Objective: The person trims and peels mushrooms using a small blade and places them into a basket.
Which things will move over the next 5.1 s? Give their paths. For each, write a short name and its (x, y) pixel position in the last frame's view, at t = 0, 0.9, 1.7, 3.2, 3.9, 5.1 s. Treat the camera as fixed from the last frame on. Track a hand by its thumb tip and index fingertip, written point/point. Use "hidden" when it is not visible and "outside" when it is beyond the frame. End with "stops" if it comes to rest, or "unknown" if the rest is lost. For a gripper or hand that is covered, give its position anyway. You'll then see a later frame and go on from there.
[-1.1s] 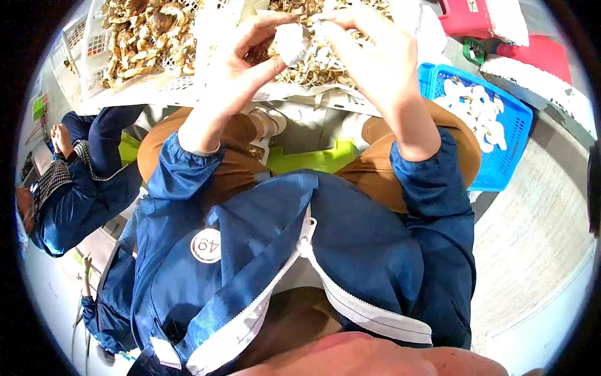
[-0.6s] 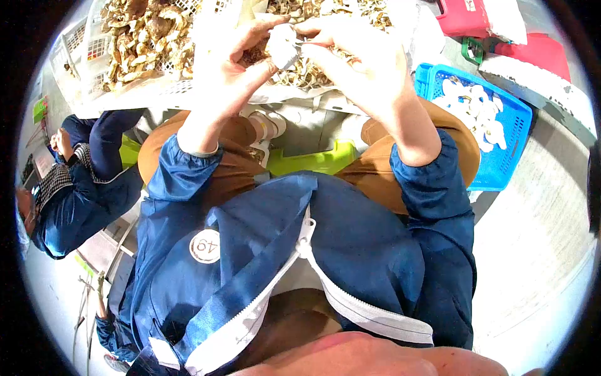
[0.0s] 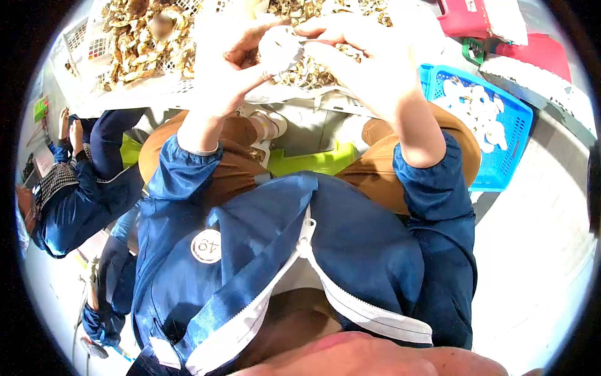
white-capped mushroom with brown stem: (280, 49) (286, 64) (289, 66) (274, 42) (283, 48) (276, 54)
small metal blade: (306, 40) (305, 46) hidden (283, 55) (322, 17) hidden
left hand: (277, 66)/(279, 23) (276, 79)/(291, 40) (283, 81)/(295, 40) (261, 33)/(276, 16) (271, 34)/(283, 19) (256, 38)/(285, 32)
right hand: (314, 50)/(312, 38) (319, 58)/(319, 47) (312, 59)/(318, 49) (297, 64)/(305, 55) (330, 26)/(337, 20) (362, 7)/(364, 5)

